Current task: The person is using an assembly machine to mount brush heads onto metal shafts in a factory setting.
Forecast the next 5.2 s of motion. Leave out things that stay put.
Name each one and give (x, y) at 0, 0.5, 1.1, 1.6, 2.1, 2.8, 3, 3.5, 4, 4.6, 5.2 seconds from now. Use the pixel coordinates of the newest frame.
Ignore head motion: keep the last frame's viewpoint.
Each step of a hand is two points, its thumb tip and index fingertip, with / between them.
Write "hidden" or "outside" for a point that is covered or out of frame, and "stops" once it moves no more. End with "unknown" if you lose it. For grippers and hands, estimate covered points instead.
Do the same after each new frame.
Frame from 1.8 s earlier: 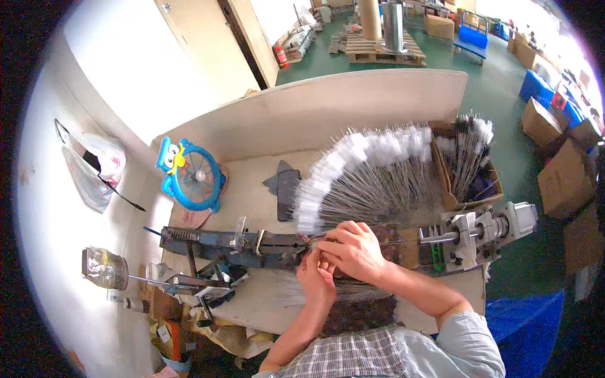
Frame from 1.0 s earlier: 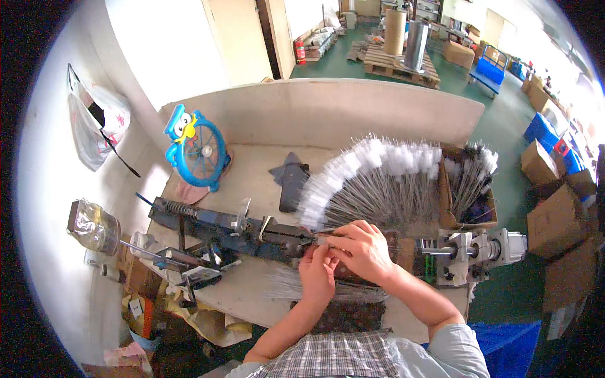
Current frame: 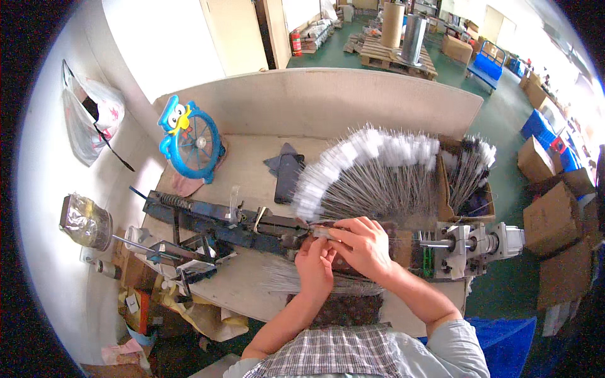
white-handled clamp lever: hidden hidden hidden (331, 251) (331, 251) (328, 253) (290, 252) (281, 252) (281, 252) (281, 252) (314, 255)
small brass bristle tool: (324, 228) (322, 227) (328, 233) (329, 242) (329, 242) (329, 242) (329, 242) (329, 242) hidden hidden (328, 240)
wire brush shaft with white bristles: (399, 241) (399, 241) (399, 241) (399, 241) (399, 241) (399, 241) (399, 241) (403, 181) hidden hidden hidden
wire brush shaft with white bristles: hidden hidden hidden hidden hidden (363, 277) (364, 276) (399, 248) (378, 241) (367, 237) (367, 236)
black feeder crank handle: (186, 291) (186, 291) (186, 291) (186, 291) (170, 281) (185, 292) stops
left hand: (322, 239)/(321, 234) (318, 238)/(320, 236) (292, 236)/(320, 230) (301, 259)/(309, 250) (166, 286)/(170, 285) (340, 251)/(340, 258) (274, 245)/(299, 254) (395, 256)/(394, 248) (361, 242)/(360, 232) (272, 250)/(287, 254) (319, 258)/(320, 251)
right hand: (335, 243)/(334, 233) (329, 244)/(327, 232) (350, 244)/(350, 237) (366, 265)/(362, 256) (379, 281)/(375, 275) (392, 279)/(388, 271) (393, 279)/(390, 272) (429, 234)/(426, 223) (394, 242)/(394, 239) (311, 232)/(315, 232) (347, 256)/(342, 250)

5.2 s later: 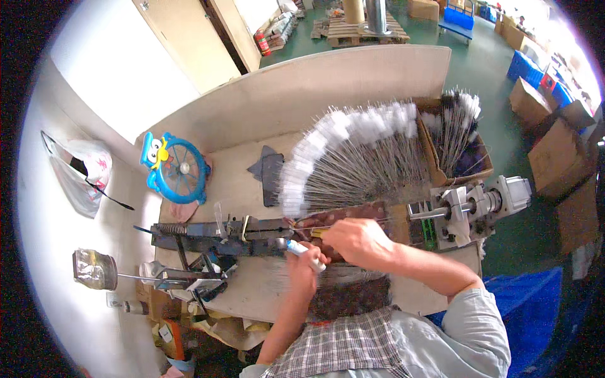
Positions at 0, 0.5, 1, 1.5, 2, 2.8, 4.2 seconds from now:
small brass bristle tool: (320, 232) (323, 246) (329, 246) (345, 222) (321, 219) (310, 222) (311, 220)
tuft of white bristles: hidden hidden (230, 270) (332, 225) (305, 227) (300, 230) (300, 232)
left hand: (314, 252)/(314, 245) (246, 266)/(252, 268) (227, 276)/(231, 276) (331, 230)/(338, 229) (306, 234)/(311, 233) (291, 233)/(304, 230) (298, 234)/(306, 232)
right hand: (337, 246)/(331, 241) (334, 250)/(323, 243) (338, 251)/(322, 244) (357, 225)/(353, 214) (335, 221)/(332, 215) (309, 239)/(308, 221) (316, 239)/(308, 227)

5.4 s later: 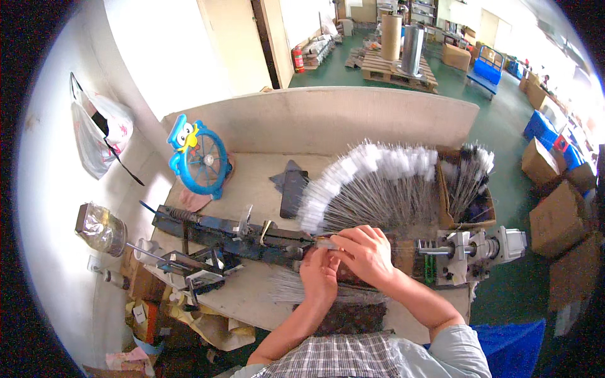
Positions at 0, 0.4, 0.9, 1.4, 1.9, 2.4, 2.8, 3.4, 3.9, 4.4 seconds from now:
white-handled clamp lever: (331, 261) (331, 261) (331, 261) (331, 261) (331, 261) (331, 261) (301, 260) (286, 261) stops
small brass bristle tool: (327, 238) (327, 239) (330, 244) (332, 253) (332, 253) (332, 253) (332, 253) (332, 253) hidden hidden
wire brush shaft with white bristles: (397, 248) (397, 248) (397, 248) (397, 248) (397, 248) (397, 248) (397, 248) (390, 190) hidden hidden
wire brush shaft with white bristles: hidden hidden hidden hidden hidden hidden hidden (396, 257) (365, 252) (367, 249)
black feeder crank handle: (193, 301) (193, 301) (193, 301) (193, 301) (177, 291) (193, 301) stops
tuft of white bristles: (325, 243) (325, 243) (328, 245) (343, 245) (343, 245) (343, 245) (343, 245) (353, 165) hidden hidden
left hand: (325, 249)/(324, 245) (328, 250)/(323, 245) (295, 247)/(321, 242) (310, 272)/(312, 261) (168, 292)/(176, 293) (271, 286)/(279, 282) (286, 247)/(302, 253) (400, 254)/(399, 249) (348, 267)/(349, 257) (272, 260)/(287, 261)
right hand: (339, 253)/(337, 241) (340, 255)/(337, 243) (352, 257)/(351, 248) (362, 273)/(359, 264) (360, 292)/(362, 288) (379, 291)/(373, 285) (382, 293)/(379, 286) (425, 234)/(420, 227) (378, 255)/(380, 252) (317, 246)/(319, 245)

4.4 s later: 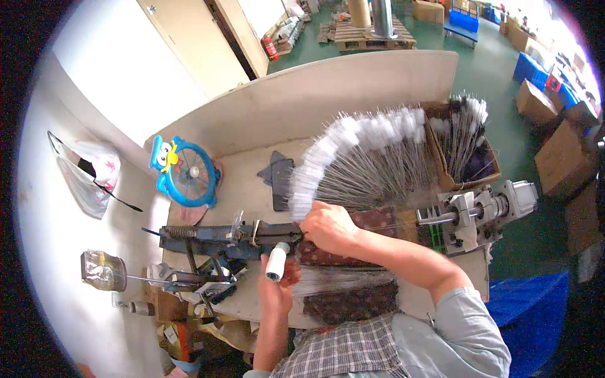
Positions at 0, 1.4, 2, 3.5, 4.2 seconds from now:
white-handled clamp lever: (277, 261) (312, 260) hidden hidden hidden
small brass bristle tool: hidden (332, 254) (341, 229) (329, 231) (321, 231)
tuft of white bristles: hidden (236, 277) (313, 242) (317, 230) (317, 234)
left hand: (270, 259)/(285, 257) (232, 280)/(240, 281) (316, 254)/(318, 256) (315, 237)/(324, 242) (299, 243)/(315, 235)
right hand: (312, 236)/(313, 234) (340, 258)/(333, 250) (352, 232)/(350, 222) (328, 231)/(328, 223) (319, 241)/(322, 225)

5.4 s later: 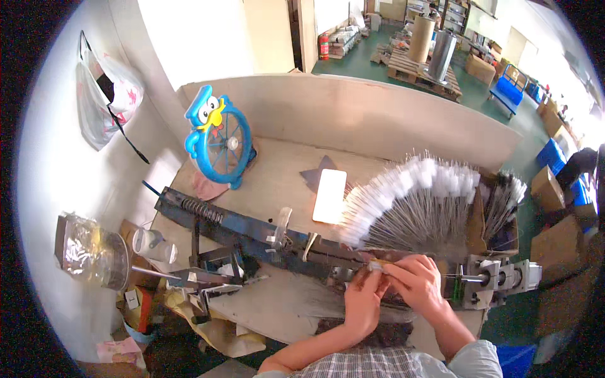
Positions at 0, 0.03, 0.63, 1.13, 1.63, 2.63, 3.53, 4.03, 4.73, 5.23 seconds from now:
tuft of white bristles: (375, 266) (375, 266) (379, 273) (376, 276) (375, 277) (374, 279) (374, 276) (372, 272) (370, 270) (366, 266)
left hand: (374, 272)/(376, 266) (374, 273)/(377, 266) (363, 281)/(380, 270) (362, 283)/(375, 270) (360, 283)/(373, 270) (363, 284)/(375, 274) (362, 283)/(375, 273) (357, 280)/(373, 267) (353, 275)/(368, 267) (365, 274)/(366, 265)

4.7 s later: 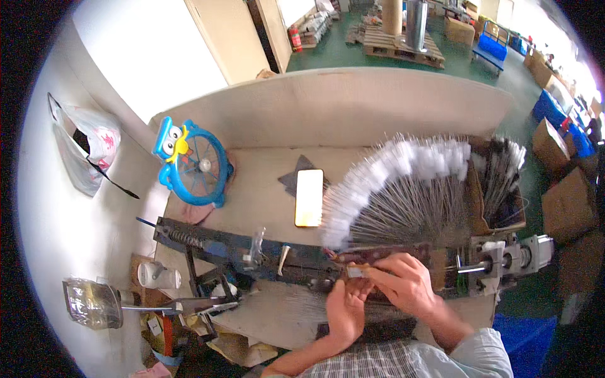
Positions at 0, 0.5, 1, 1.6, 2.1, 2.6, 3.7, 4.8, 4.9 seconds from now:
white-handled clamp lever: hidden hidden hidden hidden hidden hidden (344, 294) (353, 293) (362, 303)
tuft of white bristles: (355, 272) (355, 274) (355, 276) (358, 278) (361, 277) (356, 277) (377, 277) stops
left hand: (337, 281)/(353, 270) (350, 278)/(352, 268) (351, 275)/(351, 266) (333, 276)/(345, 271) (353, 275)/(357, 272) (348, 273)/(351, 268) (264, 308)/(270, 304) (361, 287)/(363, 289) (362, 291)/(377, 299)
right hand: (379, 284)/(371, 270) (366, 282)/(361, 263) (367, 281)/(360, 270) (357, 280)/(357, 263) (368, 281)/(367, 264) (367, 282)/(364, 269) (400, 308)/(397, 302) (402, 301)/(401, 299) (399, 303)/(399, 300)

